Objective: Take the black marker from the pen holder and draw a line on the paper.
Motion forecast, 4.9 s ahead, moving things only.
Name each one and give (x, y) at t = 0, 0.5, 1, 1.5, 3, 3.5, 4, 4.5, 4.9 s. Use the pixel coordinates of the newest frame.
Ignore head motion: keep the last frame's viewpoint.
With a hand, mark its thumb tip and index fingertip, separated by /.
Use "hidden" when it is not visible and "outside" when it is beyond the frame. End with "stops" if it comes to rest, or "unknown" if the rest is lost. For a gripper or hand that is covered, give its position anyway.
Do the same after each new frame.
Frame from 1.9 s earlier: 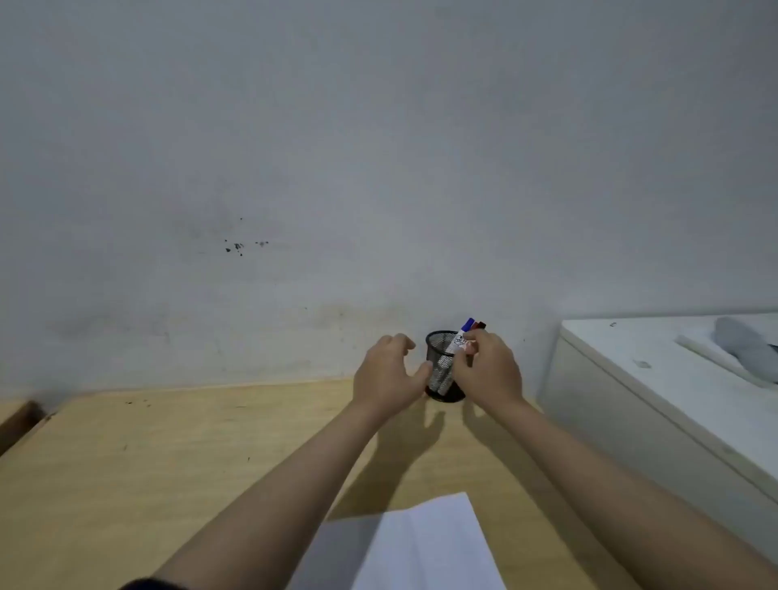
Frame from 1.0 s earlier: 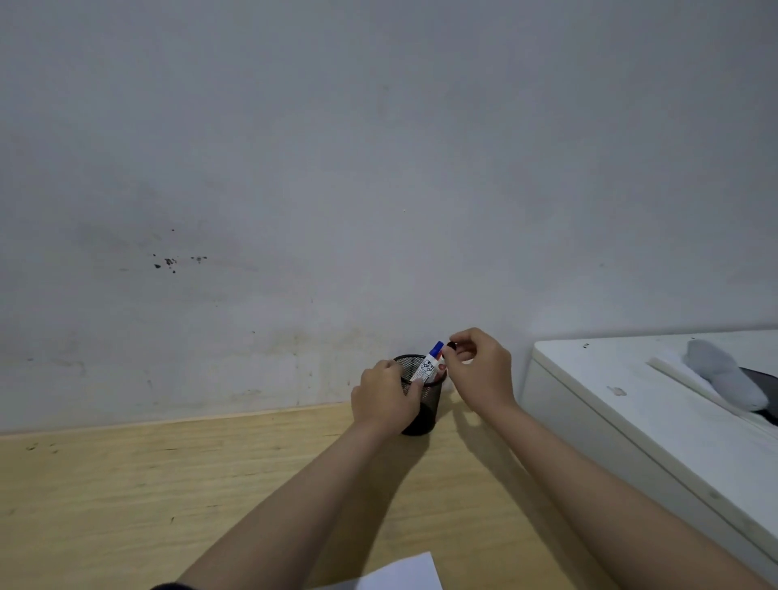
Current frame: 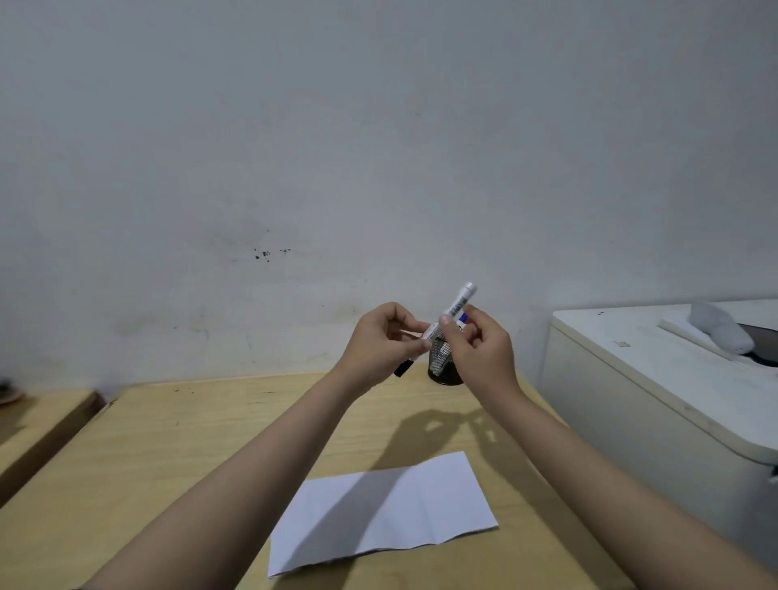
black marker: (436, 328) (439, 317) (424, 319) (417, 360) (329, 457) (324, 460) (364, 436) (408, 419) (428, 408)
black marker cap: (404, 367) (395, 348) (379, 355) hidden (311, 436) (311, 436) (311, 436) (322, 425) (352, 403)
left hand: (428, 344)/(414, 331) (398, 352)/(397, 346) (377, 360)/(381, 368) (315, 437)/(316, 437) (281, 509)/(280, 483) (280, 508)/(281, 485) (293, 480)/(286, 458) (328, 427)/(330, 423) (350, 408)/(352, 401)
right hand: (442, 317)/(450, 314) (425, 307)/(423, 323) (407, 315)/(402, 329) (397, 356)/(397, 375) (294, 453)/(309, 472) (291, 462)/(306, 475) (336, 416)/(340, 435) (380, 393)/(382, 415) (396, 381)/(404, 410)

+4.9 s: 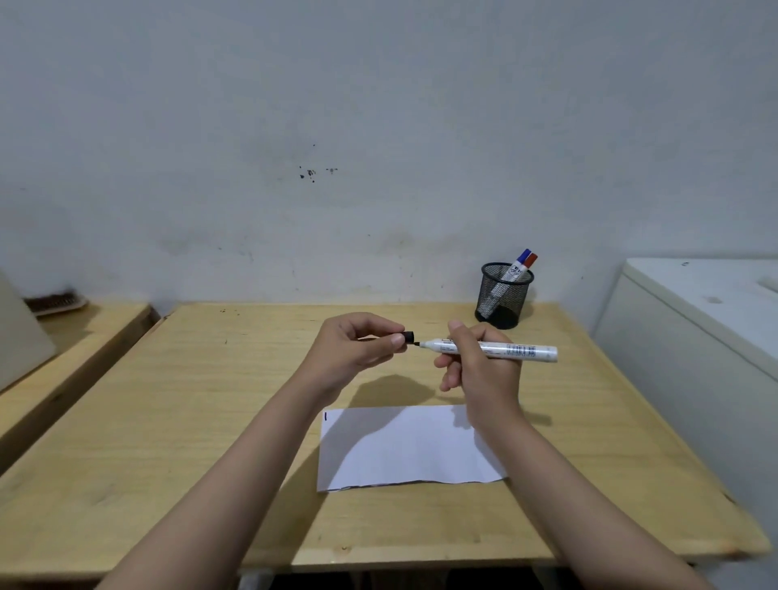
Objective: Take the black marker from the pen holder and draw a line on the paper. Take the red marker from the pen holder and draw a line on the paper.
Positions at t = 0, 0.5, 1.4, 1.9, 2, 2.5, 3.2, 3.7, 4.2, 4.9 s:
black marker: (486, 349) (497, 339) (506, 266) (529, 267) (519, 280) (516, 283) (512, 287) stops
red marker: (511, 286) (511, 286) (511, 286) (511, 286) (511, 286) (510, 271) (450, 282) (462, 380) (485, 396) (533, 374)
black marker cap: (405, 337) (427, 338) (503, 232) (548, 246) (541, 259) (538, 259) stops
red marker cap: (531, 259) (531, 259) (531, 259) (531, 259) (531, 259) (504, 282) (447, 331) (406, 415) (424, 428) (386, 404)
left hand: (402, 342)/(405, 335) (426, 345)/(427, 335) (473, 251)/(463, 252) (508, 266)/(490, 271) (504, 268)/(486, 274) (508, 272)/(485, 276) (457, 293)/(445, 284) (430, 422)/(417, 406) (422, 430)/(424, 426) (386, 413)/(384, 414)
right hand: (453, 318)/(461, 349) (451, 313)/(463, 341) (499, 260)/(514, 212) (537, 254)/(547, 245) (532, 261)/(539, 261) (516, 243)/(522, 246) (477, 330)/(478, 304) (481, 354)/(470, 367) (464, 381)/(457, 404) (506, 361)/(498, 379)

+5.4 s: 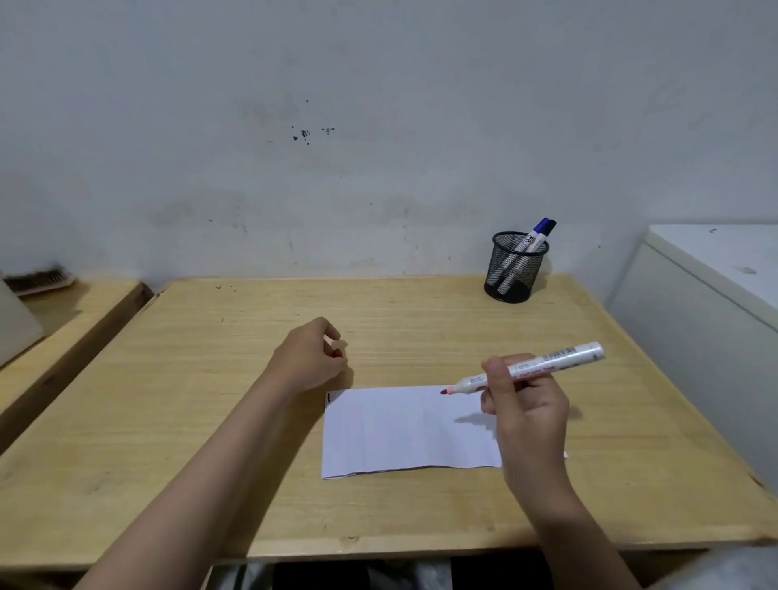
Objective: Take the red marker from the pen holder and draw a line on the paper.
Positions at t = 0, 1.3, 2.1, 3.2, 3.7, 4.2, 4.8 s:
red marker: (523, 370) (376, 370) (385, 366) (524, 338) (532, 343) (460, 303) (593, 189)
red marker cap: hidden (336, 362) (336, 362) (419, 349) (443, 348) (417, 306) (632, 151)
left hand: (342, 355)/(339, 338) (330, 416)/(328, 391) (328, 413)/(326, 391) (410, 356)/(413, 343) (441, 356)/(443, 343) (425, 307)/(417, 296) (515, 245)/(502, 225)
right hand: (491, 357)/(489, 375) (345, 365)/(363, 375) (353, 356)/(372, 368) (469, 309)/(496, 336) (461, 316)/(496, 339) (459, 317)/(495, 318) (601, 176)/(637, 139)

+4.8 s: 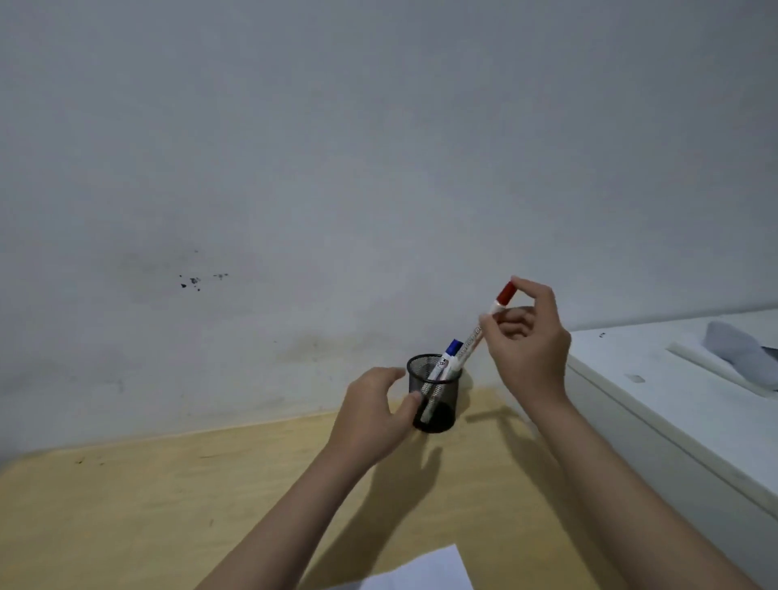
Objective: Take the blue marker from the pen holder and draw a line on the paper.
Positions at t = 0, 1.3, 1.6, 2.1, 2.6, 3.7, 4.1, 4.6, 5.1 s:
red marker: (479, 332) (442, 381) stops
blue marker: (438, 373) (410, 364) (347, 440) outside outside outside (314, 559) (283, 570) (276, 566)
red marker cap: (507, 292) hidden (459, 351) stops
blue marker cap: (453, 347) (414, 366) (375, 493) outside outside (218, 572) stops
left hand: (419, 388)/(406, 364) (388, 364)/(407, 359) (364, 460)/(359, 456) outside outside outside/(212, 539) outside outside outside
right hand: (486, 315)/(508, 284) (417, 372)/(414, 361) (397, 488)/(390, 448) outside outside outside (234, 577)/(261, 586) (223, 585)/outside (216, 587)/outside

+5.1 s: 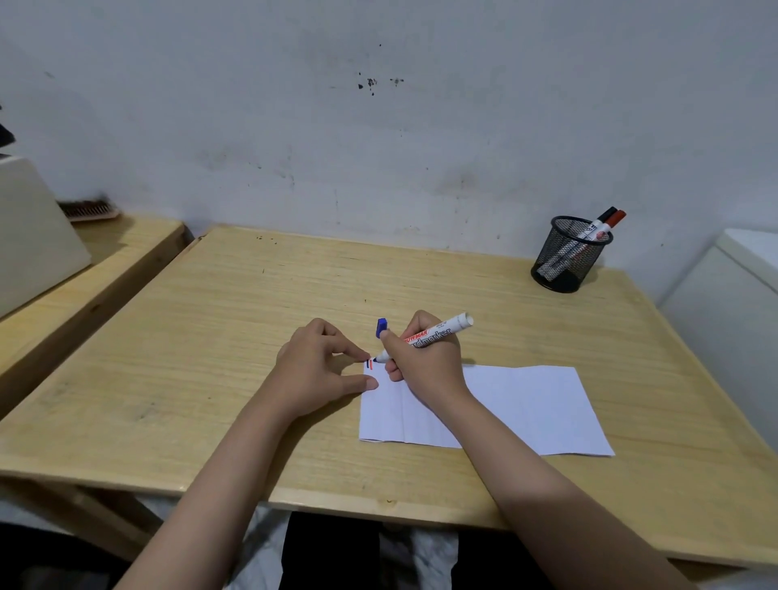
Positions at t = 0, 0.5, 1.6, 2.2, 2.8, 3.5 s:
blue marker: (423, 338) (448, 336) (625, 357) (616, 353) (588, 278) (617, 222)
blue marker cap: (382, 327) (382, 327) (509, 349) (517, 349) (561, 255) (648, 195)
left hand: (380, 382)/(375, 357) (379, 382)/(372, 351) (501, 354)/(498, 342) (510, 355)/(513, 348) (571, 261)/(582, 245) (582, 230)/(562, 225)
right hand: (385, 334)/(408, 346) (409, 323)/(430, 337) (530, 343)/(566, 350) (554, 357)/(553, 317) (564, 280)/(575, 234) (621, 211)/(648, 189)

